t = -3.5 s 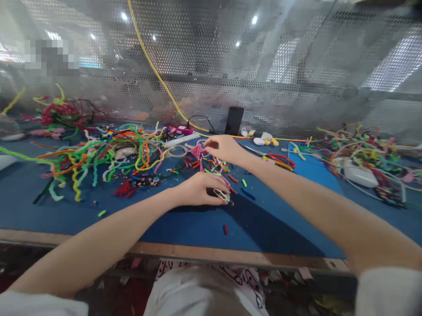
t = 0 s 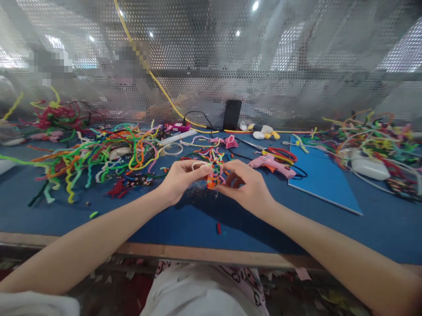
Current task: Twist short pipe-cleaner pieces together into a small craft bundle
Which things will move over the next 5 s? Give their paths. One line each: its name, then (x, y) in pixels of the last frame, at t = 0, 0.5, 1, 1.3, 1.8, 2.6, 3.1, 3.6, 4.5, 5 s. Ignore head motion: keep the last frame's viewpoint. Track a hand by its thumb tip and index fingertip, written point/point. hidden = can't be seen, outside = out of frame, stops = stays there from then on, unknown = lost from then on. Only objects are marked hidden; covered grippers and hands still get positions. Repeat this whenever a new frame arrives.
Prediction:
orange and multicolour pipe-cleaner bundle: (213, 177) (213, 177) (205, 168) (202, 167) (203, 168) (198, 160) (201, 160) (202, 162) (206, 167) (206, 168)
bright pink twisted pipe-cleaner piece: (229, 142) (229, 142) (229, 141) (228, 140) (224, 140) (222, 150) stops
left hand: (213, 168)/(211, 169) (215, 170)/(211, 169) (205, 160)/(203, 162) (203, 158)/(201, 162) (205, 160)/(203, 162) (196, 152)/(194, 155) (200, 157)/(199, 157) (200, 157)/(199, 159) (206, 166)/(203, 165) (206, 163)/(203, 163)
right hand: (214, 188)/(219, 172) (214, 186)/(215, 176) (233, 147)/(228, 137) (225, 134)/(228, 132) (230, 132)/(227, 132) (202, 151)/(201, 152) (204, 152)/(204, 155) (208, 143)/(208, 146) (214, 163)/(211, 164) (214, 161)/(211, 162)

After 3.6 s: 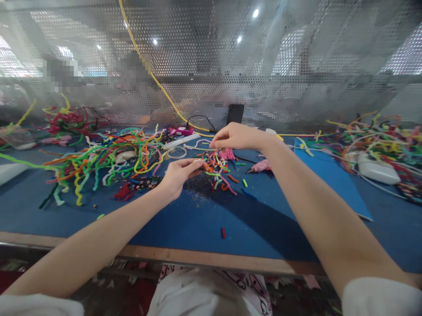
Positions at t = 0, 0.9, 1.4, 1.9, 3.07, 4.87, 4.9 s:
orange and multicolour pipe-cleaner bundle: (206, 166) (210, 171) (210, 172) (208, 171) (197, 161) (187, 161) (186, 160)
bright pink twisted pipe-cleaner piece: (227, 154) (227, 154) (227, 154) (227, 154) (227, 154) (226, 127) (226, 126)
left hand: (205, 161)/(203, 163) (211, 170)/(207, 169) (210, 167)/(207, 167) (207, 165)/(205, 167) (196, 154)/(194, 157) (183, 155)/(180, 157) (183, 155)/(180, 157)
right hand: (212, 147)/(212, 150) (218, 167)/(215, 168) (218, 165)/(215, 166) (238, 154)/(232, 153) (254, 193)/(255, 199) (227, 130)/(230, 128) (226, 131)/(230, 128)

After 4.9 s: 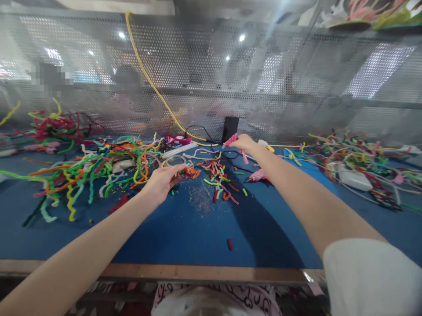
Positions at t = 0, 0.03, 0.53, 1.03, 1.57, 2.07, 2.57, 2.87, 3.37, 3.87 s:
orange and multicolour pipe-cleaner bundle: (190, 171) (189, 171) (188, 168) (179, 160) (177, 158) (178, 160) (176, 157) (176, 156) stops
long pale pink pipe cleaner: (205, 151) (205, 151) (205, 151) (202, 148) (205, 136) (171, 134) hidden hidden hidden hidden
left hand: (187, 165)/(183, 168) (187, 165)/(183, 168) (184, 163)/(182, 165) (174, 154)/(170, 158) (173, 152)/(169, 156) (175, 153)/(170, 157) (172, 151)/(167, 156) (171, 150)/(166, 154) (169, 151)/(166, 153) (165, 151)/(164, 153)
right hand: (225, 140)/(227, 139) (224, 141)/(227, 139) (215, 160)/(213, 156) (208, 155)/(208, 150) (212, 144)/(215, 139) (182, 137)/(184, 136) unknown

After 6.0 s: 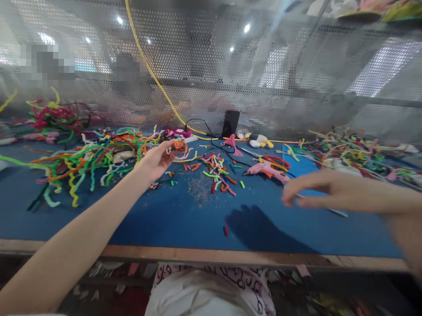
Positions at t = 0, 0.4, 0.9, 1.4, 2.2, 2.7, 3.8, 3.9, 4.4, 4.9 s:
orange and multicolour pipe-cleaner bundle: (179, 145) (171, 143) (169, 138) stops
left hand: (173, 142)/(172, 143) (164, 140)/(162, 142) (162, 135)/(159, 137) (161, 135)/(159, 137) (161, 135)/(158, 138) (164, 137)/(161, 139) (164, 136)/(158, 141) stops

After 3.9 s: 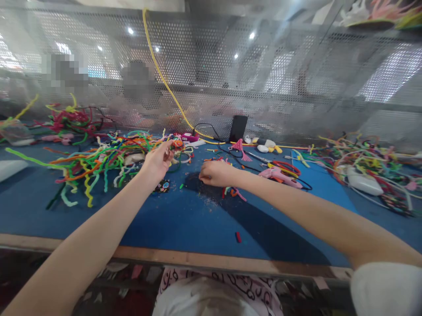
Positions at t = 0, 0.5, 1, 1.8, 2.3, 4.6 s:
orange and multicolour pipe-cleaner bundle: (177, 144) (179, 148) (179, 145) (180, 150) (178, 148) (185, 152)
left hand: (173, 139)/(169, 143) (174, 143)/(169, 147) (175, 141)/(170, 146) (176, 145)/(172, 147) (174, 143)/(171, 146) (182, 146)/(174, 154)
right hand: (200, 178)/(201, 181) (191, 159)/(191, 152) (205, 162)/(206, 159) (185, 178)/(182, 171) (219, 194)/(211, 186) (222, 156)/(222, 153)

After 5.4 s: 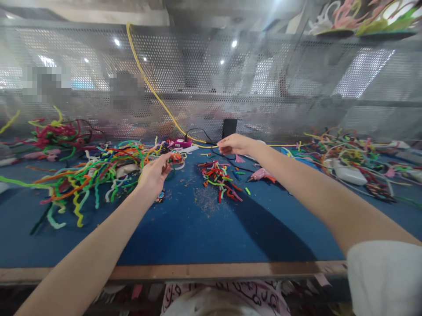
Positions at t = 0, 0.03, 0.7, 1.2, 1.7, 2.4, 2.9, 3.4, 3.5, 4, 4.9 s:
orange and multicolour pipe-cleaner bundle: (176, 158) (175, 157) (168, 154) (171, 156) (173, 156) (173, 154) (177, 160) (192, 171) (197, 176) (206, 192) (206, 193)
left hand: (172, 152)/(165, 158) (170, 152)/(164, 157) (163, 150)/(159, 154) (166, 152)/(162, 156) (170, 150)/(163, 157) (168, 151)/(164, 157) (174, 153)/(168, 160) (190, 164)/(189, 166) (195, 169)/(193, 169) (205, 188)/(206, 184) (205, 188)/(204, 186)

